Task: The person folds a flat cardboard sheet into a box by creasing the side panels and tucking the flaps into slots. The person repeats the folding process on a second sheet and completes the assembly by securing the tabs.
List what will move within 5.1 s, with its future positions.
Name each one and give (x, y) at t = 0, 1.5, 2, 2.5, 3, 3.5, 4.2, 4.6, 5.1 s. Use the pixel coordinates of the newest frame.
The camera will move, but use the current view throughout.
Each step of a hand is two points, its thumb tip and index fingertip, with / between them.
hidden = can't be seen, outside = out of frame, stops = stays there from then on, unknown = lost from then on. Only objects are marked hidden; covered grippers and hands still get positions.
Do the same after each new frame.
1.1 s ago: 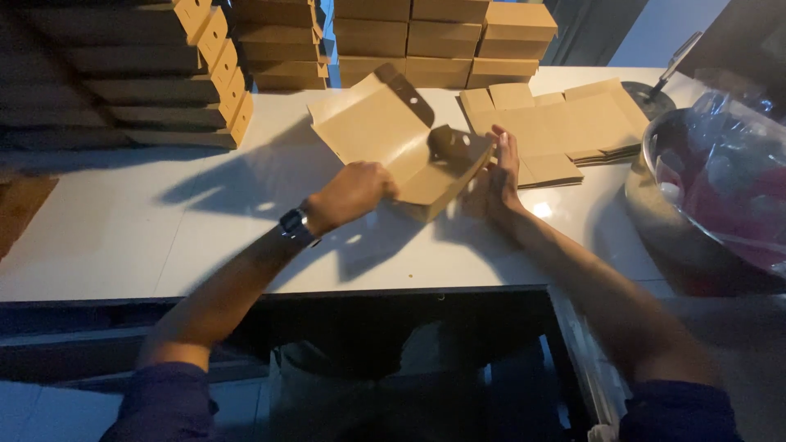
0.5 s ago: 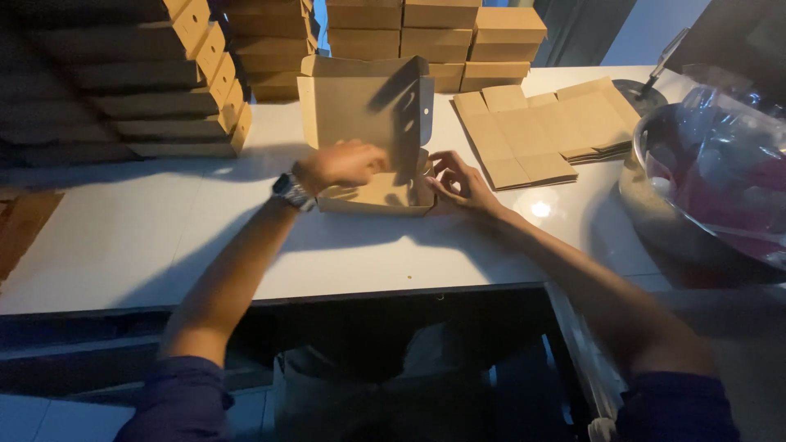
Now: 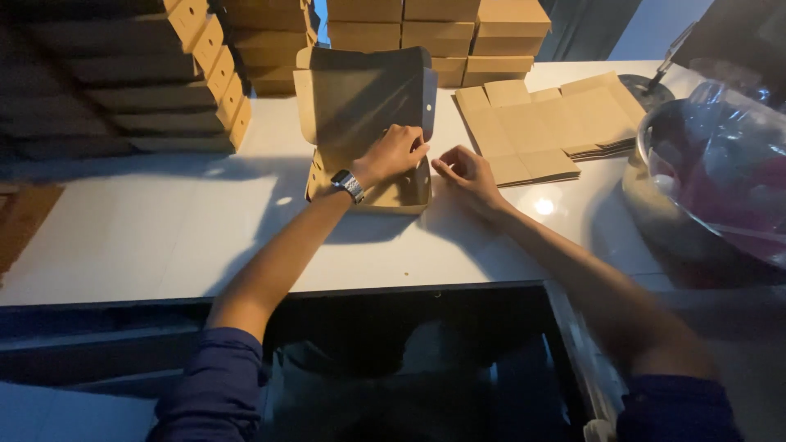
brown cardboard box with hinged lid: (366, 135) (374, 134) (378, 137) (380, 140) (381, 140) (385, 148) (412, 140) (397, 165) (371, 155)
left hand: (427, 145)/(419, 149) (427, 158)/(408, 156) (397, 158)/(411, 154) (396, 147)/(412, 158) (436, 168)/(408, 156) (432, 166)/(437, 157) (425, 210)/(441, 202) (353, 152)/(341, 137) (299, 157)/(307, 141)
right hand: (434, 162)/(438, 163) (436, 166)/(429, 167) (442, 165)/(435, 165) (439, 165)/(433, 168) (436, 164)/(436, 170) (436, 164)/(434, 170) (468, 161)/(476, 137) (447, 162)/(457, 142) (503, 139)/(479, 131)

